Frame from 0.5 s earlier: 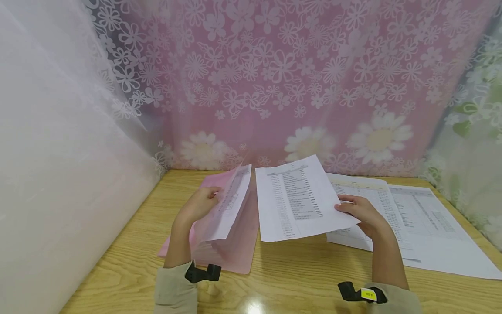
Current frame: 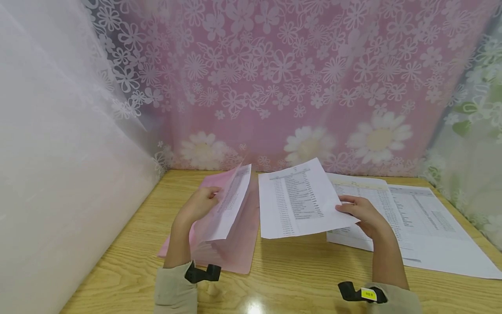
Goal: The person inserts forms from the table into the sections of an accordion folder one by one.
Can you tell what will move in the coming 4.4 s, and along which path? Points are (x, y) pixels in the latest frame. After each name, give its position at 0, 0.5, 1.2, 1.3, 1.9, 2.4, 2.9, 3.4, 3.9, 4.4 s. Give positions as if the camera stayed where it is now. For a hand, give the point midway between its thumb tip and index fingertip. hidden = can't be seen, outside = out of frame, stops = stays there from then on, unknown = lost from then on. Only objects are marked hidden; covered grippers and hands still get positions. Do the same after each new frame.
white form with gray table: (299, 200) (293, 202) (287, 200) (287, 200) (288, 200) (287, 201) (284, 201) (280, 199) (276, 199) (268, 200)
right hand: (341, 201) (336, 201) (329, 201) (329, 201) (329, 201) (329, 201) (326, 200) (323, 200) (318, 200) (310, 201)

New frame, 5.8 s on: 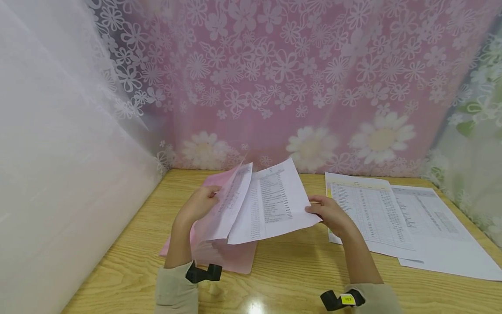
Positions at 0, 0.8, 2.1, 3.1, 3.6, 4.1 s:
white form with gray table: (267, 202) (260, 201) (249, 209) (245, 215) stops
right hand: (310, 203) (302, 204) (269, 210) (258, 211) (252, 208) (292, 197)

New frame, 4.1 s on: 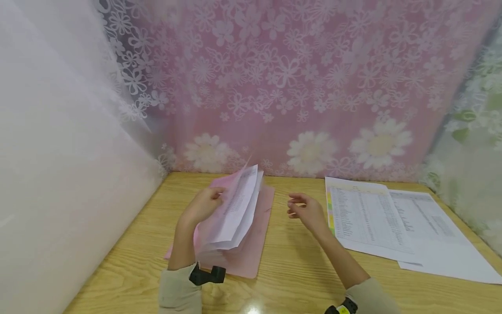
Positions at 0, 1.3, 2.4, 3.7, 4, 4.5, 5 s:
white form with yellow and green stripes: (367, 216) (367, 216) (366, 214) hidden (335, 204) (315, 203) (298, 207)
right hand: (293, 200) (399, 224) (399, 226) unknown

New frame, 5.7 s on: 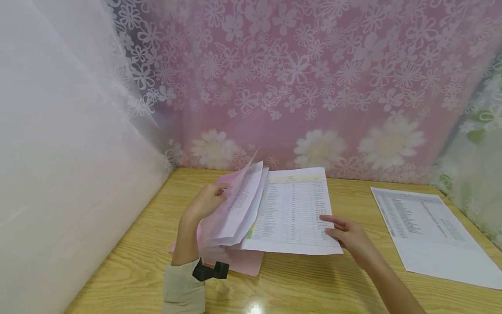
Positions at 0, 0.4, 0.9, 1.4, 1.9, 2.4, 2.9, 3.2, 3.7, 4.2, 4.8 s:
white form with yellow and green stripes: (292, 210) (288, 214) (285, 214) (281, 215) (277, 208) (271, 209) (264, 213) (263, 213) (261, 215) stops
right hand: (328, 222) (323, 225) (321, 225) (317, 224) (312, 217) (306, 219) (297, 221) (295, 220) (290, 220) (284, 221) (281, 221)

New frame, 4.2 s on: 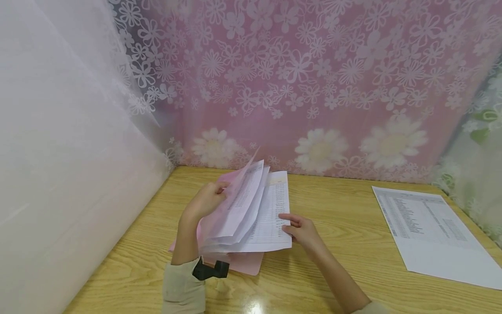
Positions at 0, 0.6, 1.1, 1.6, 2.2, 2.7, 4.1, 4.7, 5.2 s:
right hand: (285, 220) (283, 221) (278, 221) (273, 219) (265, 219) (262, 218) (264, 210) (294, 205) (349, 204)

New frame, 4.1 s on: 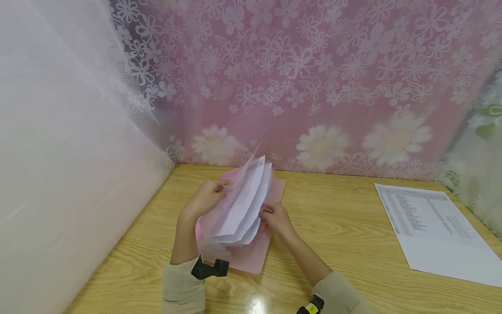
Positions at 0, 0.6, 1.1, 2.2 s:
right hand: (265, 208) (295, 203) (352, 202) unknown

